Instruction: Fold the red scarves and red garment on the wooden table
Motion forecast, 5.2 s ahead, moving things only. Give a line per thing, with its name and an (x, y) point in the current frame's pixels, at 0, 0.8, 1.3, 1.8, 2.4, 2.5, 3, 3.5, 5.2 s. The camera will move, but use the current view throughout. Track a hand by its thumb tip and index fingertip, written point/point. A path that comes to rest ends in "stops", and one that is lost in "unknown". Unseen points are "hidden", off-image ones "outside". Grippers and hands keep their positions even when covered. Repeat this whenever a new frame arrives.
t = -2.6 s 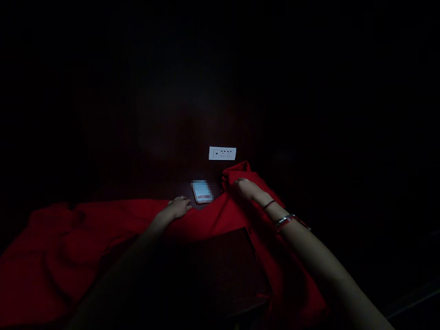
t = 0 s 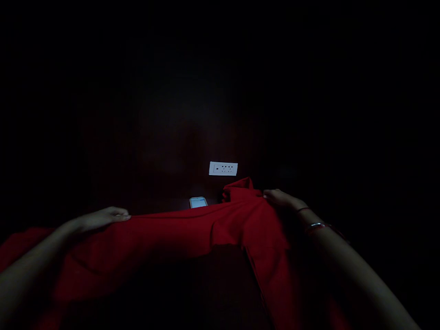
long red fringed scarf: (186, 234) (184, 226) (187, 240) (186, 241) (168, 243) (169, 245) (171, 245) (174, 239) (182, 237)
right hand: (265, 197)/(266, 202) (285, 180)/(288, 185) (258, 194)/(261, 195) (245, 216)/(243, 202) (241, 239)/(236, 218) (243, 254)/(235, 231) (250, 246)/(245, 240) (257, 240)/(252, 237) (264, 234)/(261, 233)

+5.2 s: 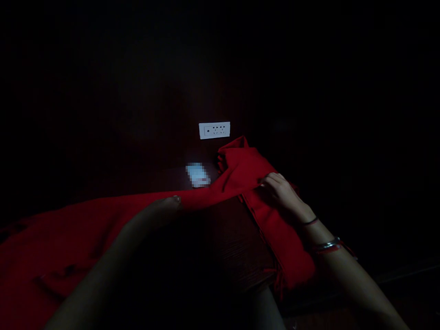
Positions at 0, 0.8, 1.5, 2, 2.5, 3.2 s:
long red fringed scarf: (182, 200) (190, 197) (197, 172) (170, 180) (173, 177) (154, 209)
left hand: (176, 206)/(178, 210) (180, 196)/(177, 202) (152, 171)/(154, 173) (103, 165)/(108, 165) (130, 171)/(128, 168) (115, 178)/(113, 180)
right hand: (262, 185)/(259, 186) (268, 168)/(268, 171) (270, 129)/(265, 131) (262, 136)/(253, 136) (270, 127)/(259, 124) (238, 202)/(235, 177)

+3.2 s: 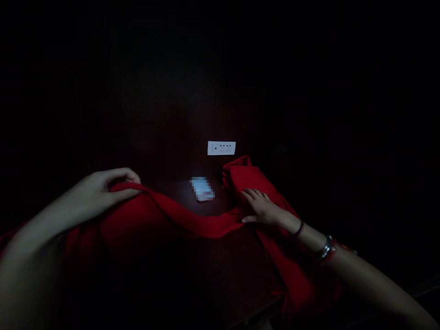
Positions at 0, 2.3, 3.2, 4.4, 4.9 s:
long red fringed scarf: (168, 218) (198, 224) (187, 218) (176, 217) (180, 209)
left hand: (144, 187)/(139, 188) (178, 219)/(180, 218) (166, 201)/(162, 207) (175, 194)/(172, 202) (166, 192)/(162, 199)
right hand: (244, 217)/(241, 192) (264, 178)/(261, 168) (225, 184)/(221, 187) (184, 199)/(182, 199) (210, 185)/(207, 181)

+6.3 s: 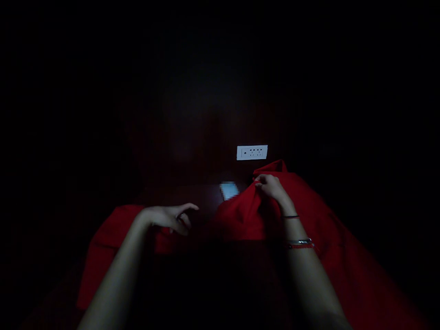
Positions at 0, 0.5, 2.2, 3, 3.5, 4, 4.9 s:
long red fringed scarf: (230, 218) (234, 225) (210, 226) (195, 220) (200, 216) (204, 211) (219, 227)
left hand: (187, 226)/(197, 210) (215, 228)/(215, 226) (187, 222)/(184, 220) (147, 197)/(139, 191) (163, 193)/(165, 198) (202, 191)/(201, 196) (207, 212)/(207, 206)
right hand: (258, 184)/(254, 183) (259, 183)/(256, 182) (219, 206)/(216, 194) (259, 198)/(251, 195) (237, 187)/(232, 188) (238, 170)/(234, 167) (244, 197)/(241, 192)

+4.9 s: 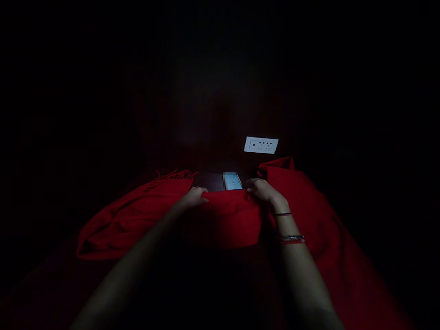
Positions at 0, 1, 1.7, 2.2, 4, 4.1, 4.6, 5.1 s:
long red fringed scarf: (220, 215) (201, 203) (193, 205) (199, 194) (211, 202) (211, 203) (218, 202) (216, 203)
left hand: (209, 200)/(210, 194) (185, 179)/(181, 170) (161, 157)/(164, 156) (170, 168)/(173, 167) (206, 230)/(211, 217) (203, 230)/(209, 220) (209, 219)/(213, 212) (199, 207)/(204, 209)
right hand: (248, 190)/(245, 185) (234, 192)/(233, 193) (228, 202)/(226, 201) (243, 176)/(241, 176) (235, 227)/(231, 223) (236, 226)/(233, 224) (235, 208)/(234, 213) (228, 222)/(224, 215)

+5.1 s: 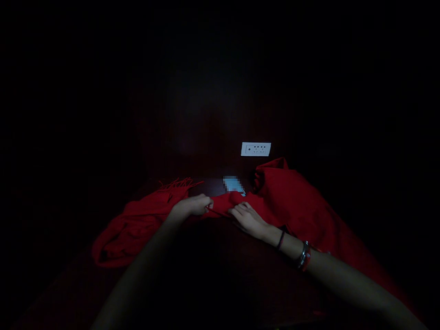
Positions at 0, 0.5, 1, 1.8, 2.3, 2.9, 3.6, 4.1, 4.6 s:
long red fringed scarf: (220, 204) (222, 204) (220, 214) (218, 212) (210, 213) (204, 201) (237, 182) (239, 197) (244, 201)
left hand: (204, 210)/(210, 212) (211, 208)/(211, 210) (202, 231)/(209, 232) (198, 234)/(202, 233) (195, 204)/(194, 201) (178, 191)/(173, 194) (227, 159)/(226, 163) (244, 174)/(242, 178) (240, 192)/(240, 189)
right hand: (233, 221)/(228, 215) (240, 208)/(235, 207) (236, 221)/(235, 221) (238, 189)/(236, 190) (235, 187)/(234, 189) (247, 173)/(247, 175) (292, 148)/(287, 150) (266, 171)/(263, 167) (296, 175)/(293, 178)

